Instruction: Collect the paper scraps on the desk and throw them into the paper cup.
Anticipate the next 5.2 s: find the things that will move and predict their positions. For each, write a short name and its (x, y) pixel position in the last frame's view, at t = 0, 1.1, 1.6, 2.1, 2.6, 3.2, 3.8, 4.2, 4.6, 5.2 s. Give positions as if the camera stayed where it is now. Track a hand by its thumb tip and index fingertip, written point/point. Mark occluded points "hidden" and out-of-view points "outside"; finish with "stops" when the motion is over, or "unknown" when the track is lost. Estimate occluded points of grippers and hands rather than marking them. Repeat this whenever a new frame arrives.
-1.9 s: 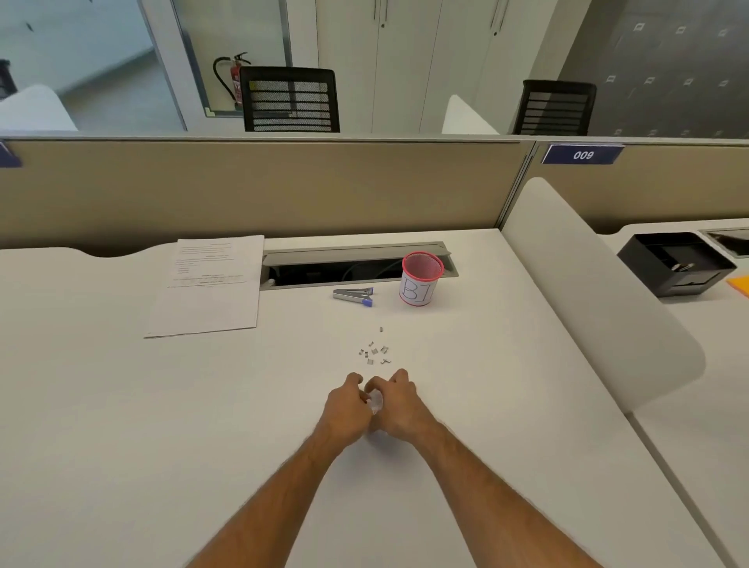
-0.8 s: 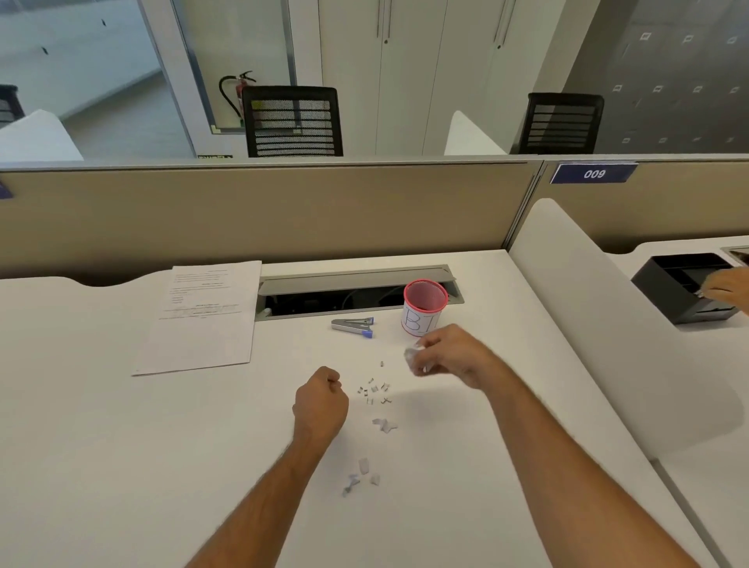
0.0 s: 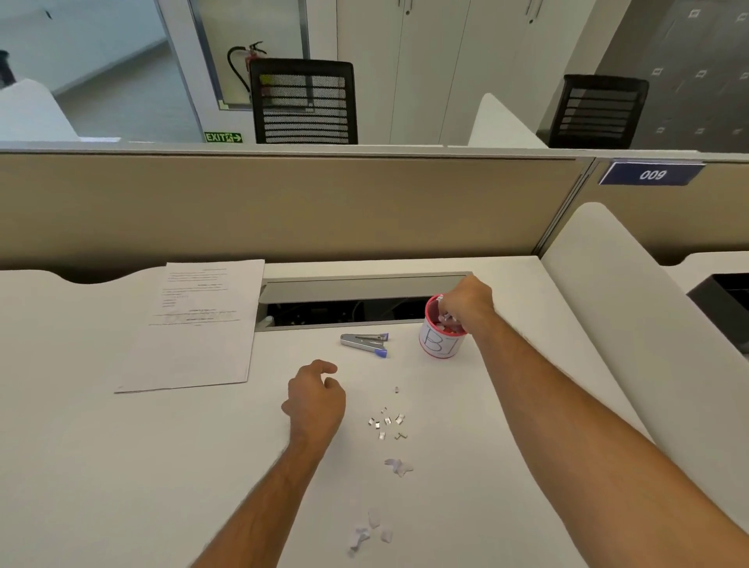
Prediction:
small clump of white paper scraps: (399, 466) (399, 466) (386, 475) (383, 511) hidden hidden hidden hidden hidden hidden
left hand: (323, 382)/(334, 367) (343, 478)/(341, 464) (363, 537)/(344, 545) (351, 529)/(351, 505) (324, 518)/(333, 502) (330, 482)/(344, 467) (361, 388)/(363, 380) (345, 378)/(348, 372) (347, 387)/(350, 380) (355, 443)/(363, 410)
right hand: (440, 307)/(454, 299) (428, 380)/(426, 378) (404, 479)/(380, 479) (379, 556)/(374, 494) (387, 511)/(376, 509) (435, 446)/(425, 446) (461, 308)/(450, 307) (444, 299)/(444, 296) (451, 297)/(446, 297) (410, 410)/(387, 386)

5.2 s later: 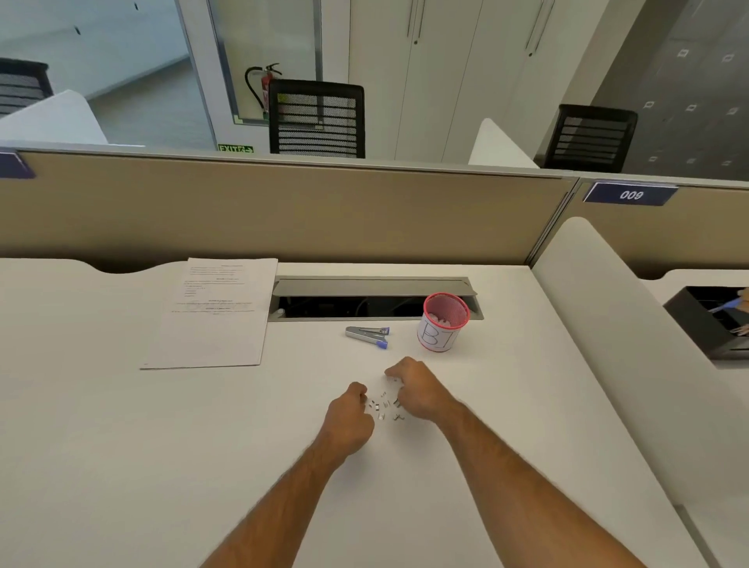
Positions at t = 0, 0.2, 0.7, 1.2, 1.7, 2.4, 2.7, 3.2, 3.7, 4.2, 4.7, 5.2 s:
pile of tiny shiny scraps: (384, 405) (388, 406) (390, 406) hidden hidden (394, 411) (398, 410) (391, 403) (394, 401) (397, 399) (400, 397) (402, 390)
left hand: (358, 418)/(366, 391) (366, 421)/(377, 396) (357, 423)/(365, 387) (344, 425)/(357, 392) (346, 423)/(359, 393) (354, 422)/(366, 391) (362, 425)/(373, 395) (374, 417)/(375, 386) (380, 414)/(376, 387) (382, 411)/(377, 383) (373, 407)/(379, 371) (360, 399)/(371, 374)
right hand: (408, 394)/(388, 373) (406, 403)/(388, 399) (377, 427)/(385, 391) (387, 404)/(384, 402) (395, 405)/(391, 402) (395, 402)/(394, 397) (390, 431)/(395, 393) (386, 405)/(387, 402) (373, 400)/(387, 403) (398, 399)/(391, 398) (400, 391)/(394, 388) (405, 390)/(402, 380)

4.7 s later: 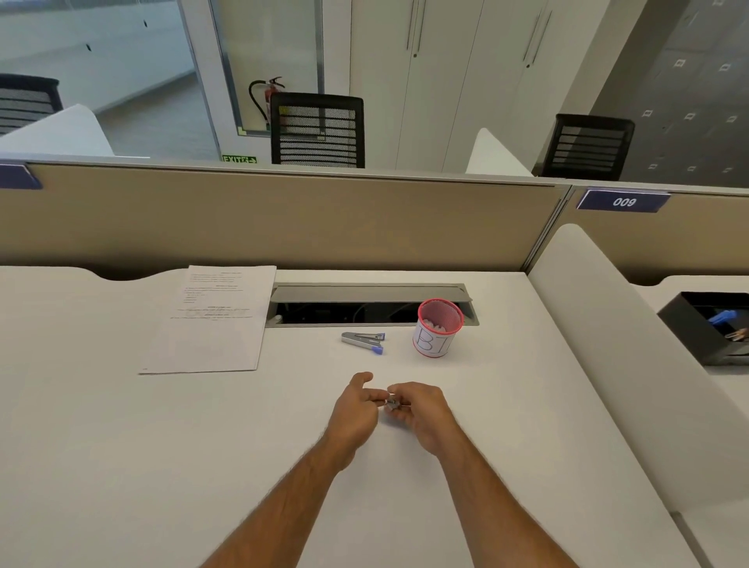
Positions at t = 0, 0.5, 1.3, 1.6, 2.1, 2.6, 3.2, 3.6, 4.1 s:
pile of tiny shiny scraps: (393, 402) (395, 395) (435, 309) hidden hidden hidden hidden hidden hidden
left hand: (366, 412)/(372, 376) (353, 404)/(364, 379) (351, 384)/(363, 371) (345, 384)/(358, 372) (349, 386)/(363, 374) (349, 393)/(365, 381) (351, 410)/(362, 386) (342, 409)/(355, 382) (358, 387)/(370, 372)
right hand: (393, 396)/(388, 393) (398, 395)/(395, 385) (440, 294)/(434, 296) (439, 291)/(441, 293) (450, 290)/(448, 295) (446, 295)/(435, 295) (384, 409)/(384, 401) (388, 404)/(389, 403) (434, 325)/(431, 332)

